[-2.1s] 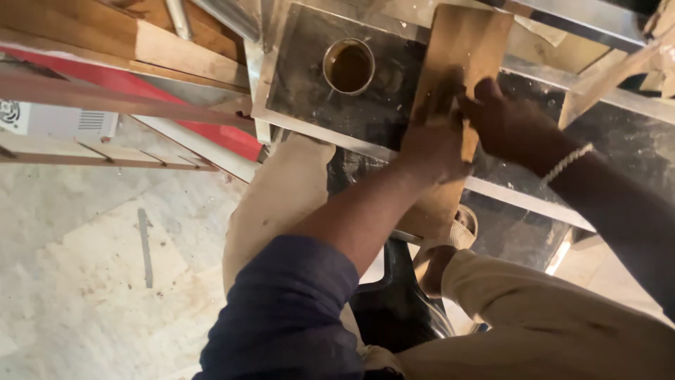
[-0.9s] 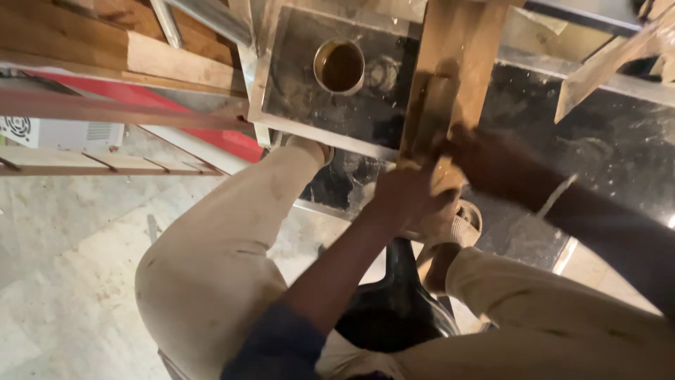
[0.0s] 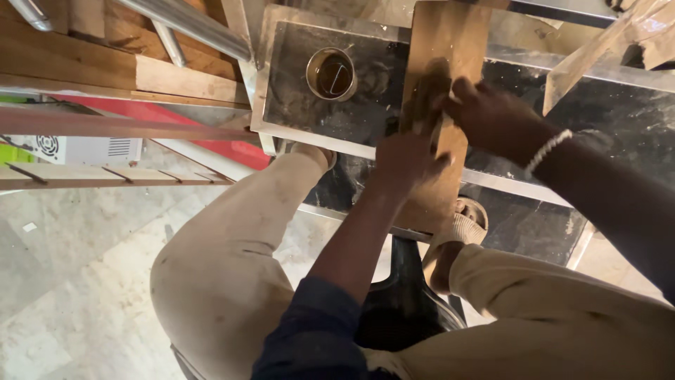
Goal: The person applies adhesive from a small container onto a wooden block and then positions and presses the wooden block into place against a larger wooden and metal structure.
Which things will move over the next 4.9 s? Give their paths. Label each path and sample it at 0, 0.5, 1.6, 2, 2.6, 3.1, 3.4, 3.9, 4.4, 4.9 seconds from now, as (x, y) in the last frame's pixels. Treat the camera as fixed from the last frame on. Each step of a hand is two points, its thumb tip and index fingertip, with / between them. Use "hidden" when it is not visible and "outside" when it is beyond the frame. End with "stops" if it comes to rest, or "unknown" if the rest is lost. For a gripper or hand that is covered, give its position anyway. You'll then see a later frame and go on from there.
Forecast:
small flat metal blade: (447, 103) (450, 99) (450, 103) (454, 87) (447, 98) (452, 97) (442, 136) (440, 138) (431, 147) (428, 134)
left hand: (453, 159)/(430, 138) (454, 159)/(443, 102) (452, 169)/(446, 98) (453, 150)/(451, 83) (443, 163)/(444, 90) (446, 155)/(447, 77) (438, 199)/(429, 142) (433, 202)/(429, 140) (437, 200)/(418, 132) (423, 178)/(410, 124)
right hand: (460, 124)/(442, 100) (464, 122)/(450, 97) (465, 125)/(449, 106) (467, 112)/(451, 90) (464, 122)/(448, 97) (468, 117)/(449, 93) (452, 154)/(450, 130) (452, 155)/(442, 140) (444, 151)/(443, 134) (442, 139)/(426, 122)

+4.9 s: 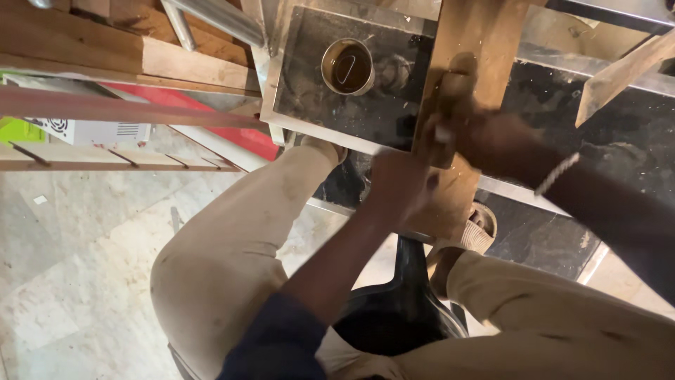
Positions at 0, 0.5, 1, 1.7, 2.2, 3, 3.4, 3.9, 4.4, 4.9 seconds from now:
small flat metal blade: (444, 134) (470, 122) (471, 117) (455, 159) (461, 193) (551, 135) (540, 129) (548, 102) (552, 105) (545, 107)
left hand: (435, 179)/(426, 122) (495, 156)/(467, 88) (477, 159)/(468, 84) (458, 215)/(445, 153) (441, 202)/(426, 175) (524, 74)/(484, 61) (551, 108)/(552, 44) (516, 112)/(535, 41) (534, 138)/(568, 60) (516, 132)/(525, 70)
right hand: (459, 140)/(443, 122) (475, 137)/(464, 118) (474, 130)/(466, 106) (463, 165)/(453, 152) (478, 189)/(455, 187) (587, 153)/(559, 144) (566, 139)/(546, 128) (579, 118)/(551, 112) (586, 122)/(555, 115) (580, 121)/(549, 117)

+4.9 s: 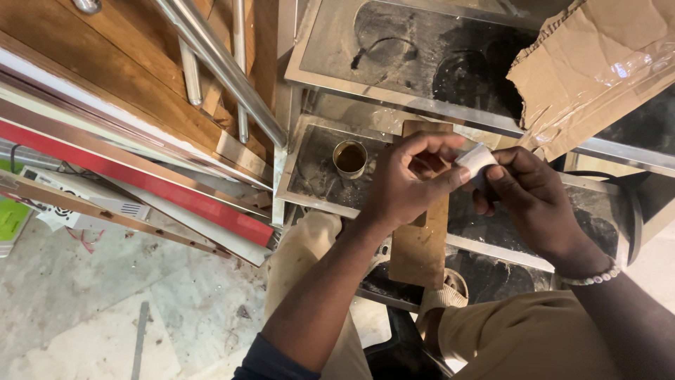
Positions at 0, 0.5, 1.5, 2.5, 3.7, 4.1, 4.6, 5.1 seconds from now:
small flat metal blade: (476, 164) (479, 157) hidden hidden (431, 202) (429, 189) stops
left hand: (465, 174)/(461, 145) (464, 169)/(460, 145) (391, 116)/(391, 116) (446, 118)/(443, 114) (430, 249)/(427, 206) (431, 232)/(428, 189) (441, 242)/(427, 191) (441, 233)/(429, 187)
right hand: (494, 171)/(479, 172) (500, 162)/(485, 162) (363, 138)/(361, 130) (450, 173)/(454, 167) (441, 213)/(430, 188) (438, 198)/(428, 187) (437, 205)/(428, 191) (436, 195)/(423, 185)

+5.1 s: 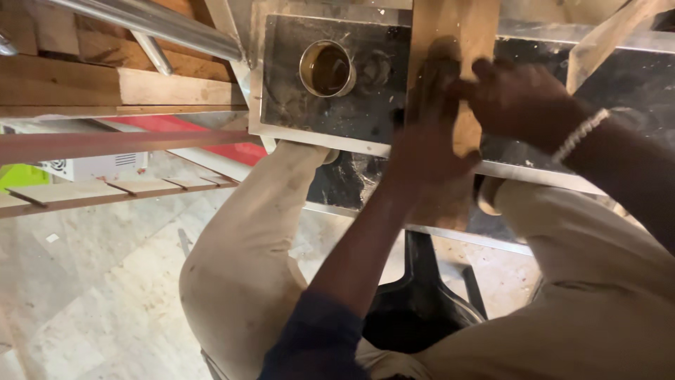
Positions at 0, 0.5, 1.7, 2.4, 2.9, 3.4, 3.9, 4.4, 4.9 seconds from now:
small flat metal blade: (460, 90) (458, 103) (458, 70) (457, 102) (459, 98) (458, 107) (452, 115) (452, 151) (492, 105)
left hand: (472, 155)/(458, 86) (479, 167)/(455, 104) (470, 128)/(458, 69) (467, 158)/(451, 94) (468, 160)/(449, 96) (472, 159)/(453, 100) (469, 166)/(456, 100) (450, 190)/(454, 151) (435, 79)/(439, 78)
right hand: (468, 100)/(449, 87) (475, 121)/(454, 97) (471, 88)/(455, 69) (480, 127)/(450, 95) (470, 105)/(445, 93) (471, 120)/(445, 93) (470, 120)/(448, 97) (469, 157)/(454, 149) (500, 139)/(490, 121)

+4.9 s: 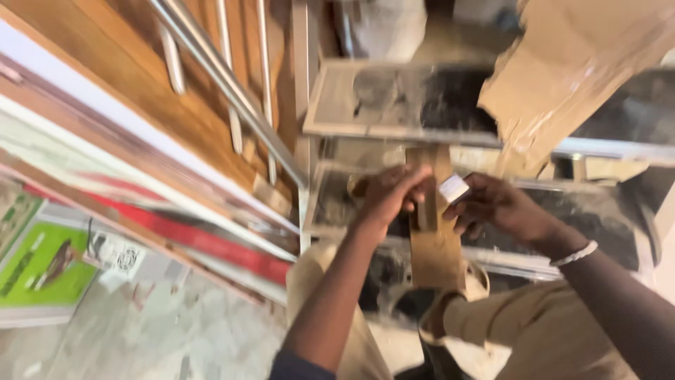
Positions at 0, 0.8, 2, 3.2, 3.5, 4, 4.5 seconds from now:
small flat metal blade: (454, 190) (419, 164) (436, 165) (427, 160) (414, 157) (373, 151) (368, 151)
left hand: (423, 170)/(425, 179) (405, 158)/(410, 161) (435, 169)/(432, 148) (418, 158)/(419, 160) (409, 151)/(416, 150) (384, 137)/(379, 131) (392, 151)/(381, 135)
right hand: (462, 206)/(455, 200) (417, 177)/(415, 177) (438, 177)/(432, 179) (428, 173)/(424, 177) (421, 179)/(412, 180) (438, 195)/(440, 199) (431, 227)/(462, 184)

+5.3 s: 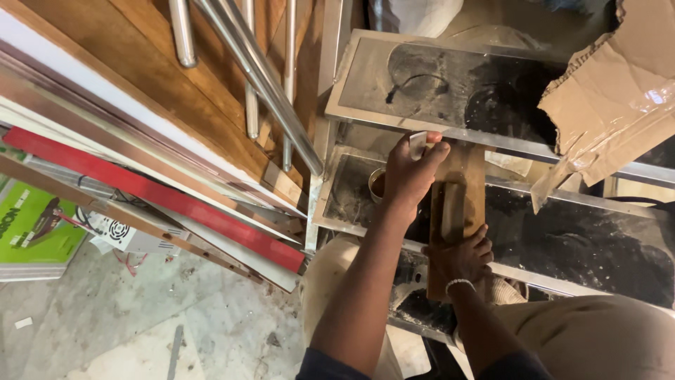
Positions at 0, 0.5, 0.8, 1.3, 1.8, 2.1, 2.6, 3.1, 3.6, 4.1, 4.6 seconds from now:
small flat metal blade: (419, 146) (383, 152) (372, 170) (459, 162) (374, 170) hidden hidden hidden hidden (385, 171) (443, 202)
wooden plank: (457, 220) (457, 228) (454, 225) (460, 241) (457, 229) (458, 232) (458, 234) (450, 240) (466, 234) (462, 230) (473, 244)
sharpening stone block: (452, 211) (452, 219) (449, 217) (454, 230) (452, 219) (451, 221) (452, 224) (442, 230) (459, 224) (453, 221) (465, 236)
left hand: (445, 145)/(438, 139) (399, 150)/(394, 149) (383, 162)/(381, 169) (474, 149)/(484, 150) (384, 164)/(369, 165) (415, 194)/(377, 159) (395, 208)/(374, 171) (389, 210)/(372, 174) (401, 212)/(381, 178) (405, 182)/(377, 165) (463, 185)/(462, 186)
right hand: (422, 251)/(489, 227) (423, 264)/(487, 234) (421, 246)/(483, 225) (461, 167)/(448, 170) (422, 252)/(493, 224) (423, 246)/(486, 215) (425, 249)/(480, 212) (423, 261)/(464, 216) (435, 250)/(485, 211) (443, 204)/(471, 174) (469, 202)/(467, 198)

